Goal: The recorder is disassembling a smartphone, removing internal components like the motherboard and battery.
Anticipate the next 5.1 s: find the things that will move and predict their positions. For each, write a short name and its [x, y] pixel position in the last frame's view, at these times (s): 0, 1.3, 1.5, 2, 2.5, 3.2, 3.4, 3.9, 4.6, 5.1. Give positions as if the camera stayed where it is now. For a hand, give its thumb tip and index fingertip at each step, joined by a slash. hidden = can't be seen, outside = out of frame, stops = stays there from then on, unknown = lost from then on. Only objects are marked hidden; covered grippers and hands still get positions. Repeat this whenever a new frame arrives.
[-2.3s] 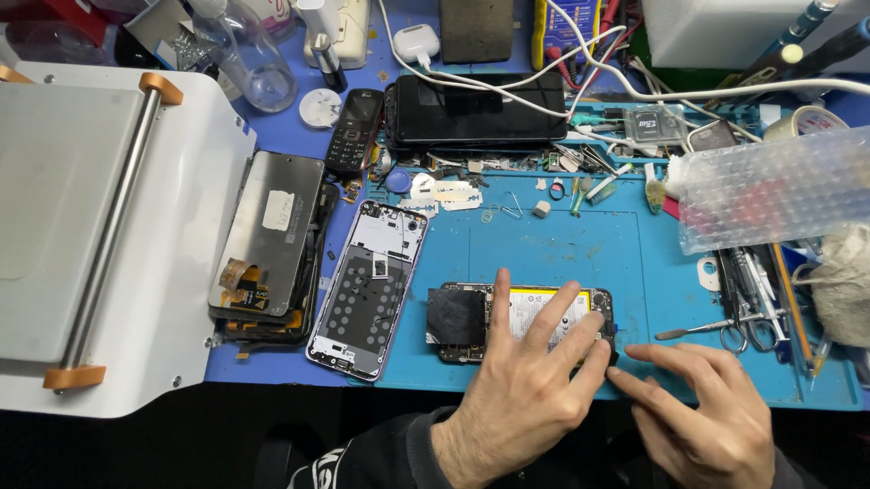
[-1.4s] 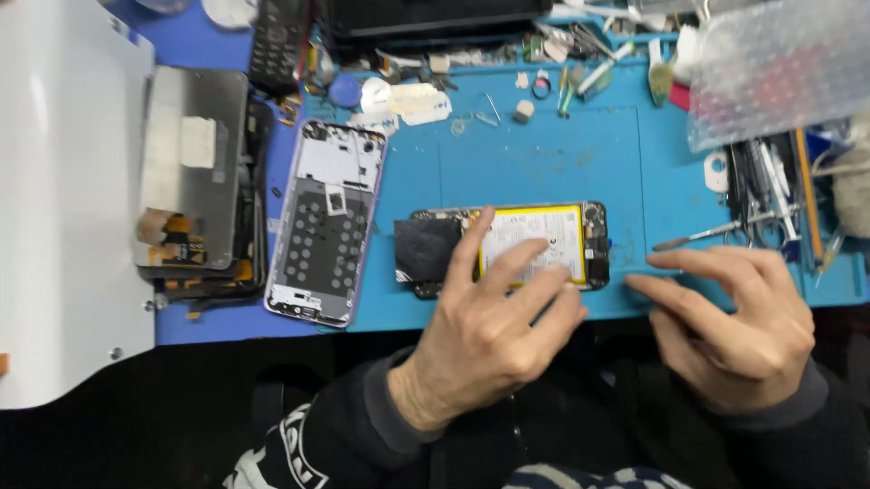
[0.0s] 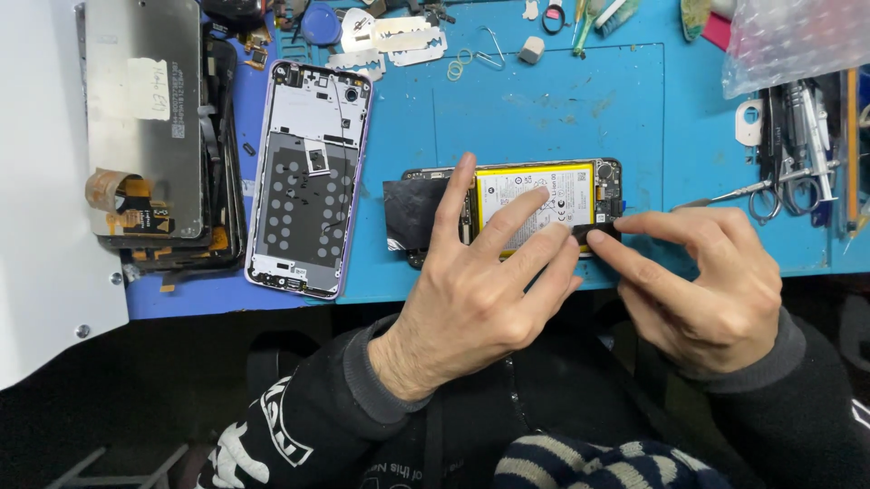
left hand: [570, 282]/[563, 246] [433, 274]/[424, 243] [395, 267]/[385, 235] [397, 254]/[383, 218] [332, 242]/[316, 216] [229, 224]/[213, 207] [268, 235]/[251, 221] [323, 220]/[303, 209] [332, 207]/[313, 198] [329, 219]/[313, 223]
right hand: [633, 277]/[596, 236] [617, 210]/[622, 172] [618, 214]/[622, 176] [615, 217]/[616, 181] [616, 214]/[613, 181] [626, 200]/[621, 184] [622, 202]/[613, 183] [619, 206]/[609, 186] [624, 211]/[614, 192] [630, 208]/[624, 195]

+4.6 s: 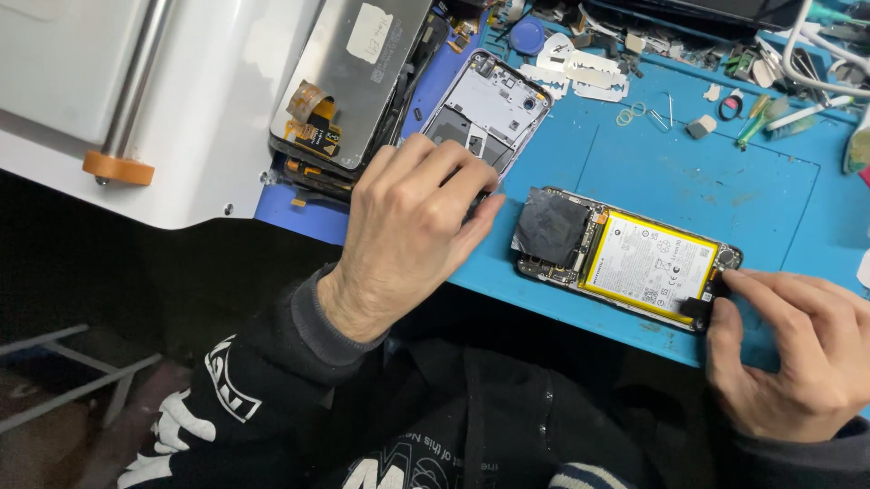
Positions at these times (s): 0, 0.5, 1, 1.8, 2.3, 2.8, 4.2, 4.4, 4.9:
left hand: [492, 198]/[485, 183] [489, 208]/[477, 206] [492, 205]/[482, 193] [584, 292]/[577, 144] [609, 328]/[660, 206] [591, 327]/[634, 237] [574, 329]/[590, 237] [575, 323]/[590, 235] [572, 313]/[596, 234]
right hand: [736, 310]/[739, 290] [739, 309]/[743, 296] [736, 297]/[740, 278] [727, 296]/[751, 265] [733, 294]/[758, 263] [736, 297]/[760, 266] [732, 291]/[742, 271] [731, 292]/[740, 271] [729, 290]/[743, 263]

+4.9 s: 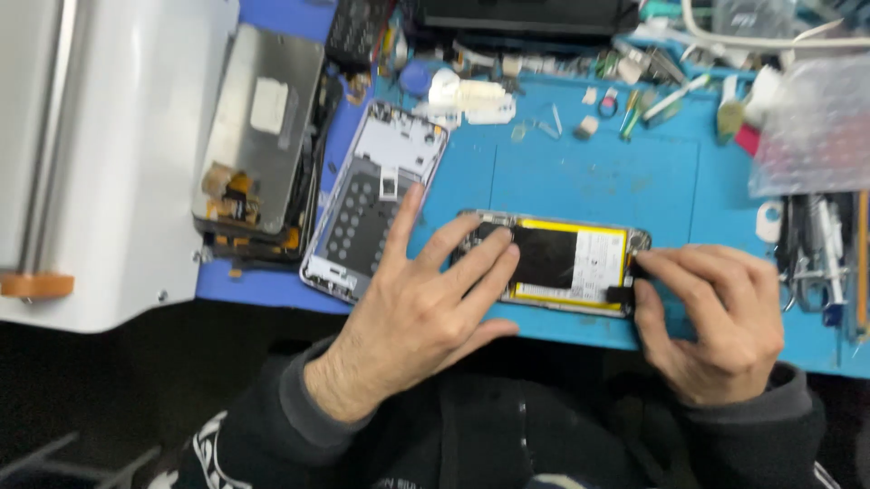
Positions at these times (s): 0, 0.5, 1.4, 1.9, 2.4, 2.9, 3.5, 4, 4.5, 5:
opened smartphone with yellow-edged battery: [551, 261] [551, 261] [551, 261] [551, 261] [551, 261] [551, 261] [552, 261] [557, 263] [562, 263] [572, 266]
left hand: [507, 335]/[507, 256] [537, 306]/[542, 209] [550, 304]/[536, 218] [546, 306]/[530, 216] [540, 303]/[522, 202] [538, 311]/[521, 207] [538, 309]/[526, 203] [543, 304]/[533, 202] [549, 300]/[543, 207] [553, 304]/[564, 215]
right hand: [647, 280]/[646, 254] [639, 281]/[642, 255] [639, 277]/[642, 252] [636, 275]/[642, 247] [632, 274]/[639, 247] [635, 279]/[639, 250] [636, 280]/[644, 251] [629, 283]/[689, 212] [587, 251]/[590, 177] [586, 257]/[582, 177]

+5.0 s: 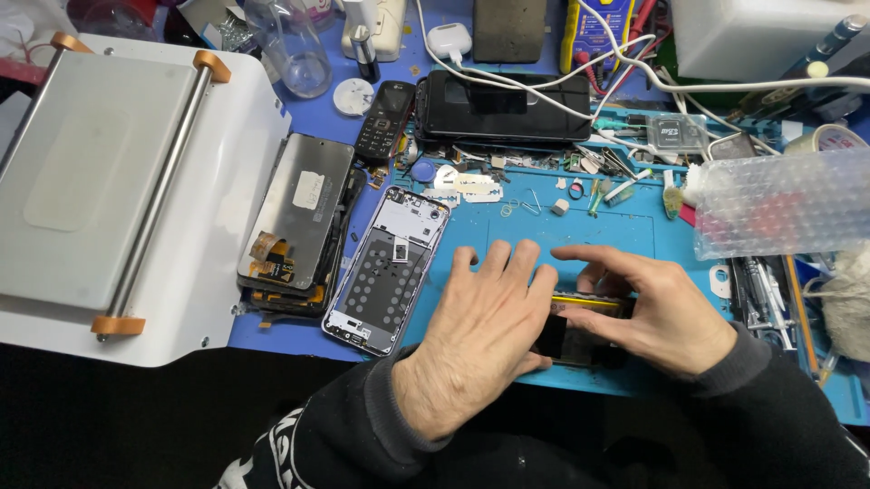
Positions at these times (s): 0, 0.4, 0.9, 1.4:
opened smartphone with yellow-edged battery: [552, 326] [559, 326] [598, 278] [596, 253]
left hand: [540, 363]/[540, 282] [542, 367]/[543, 290] [613, 378]/[539, 211] [556, 334]/[489, 232]
right hand: [565, 321]/[555, 254] [575, 336]/[561, 297] [624, 309]/[620, 277] [624, 276]/[619, 241]

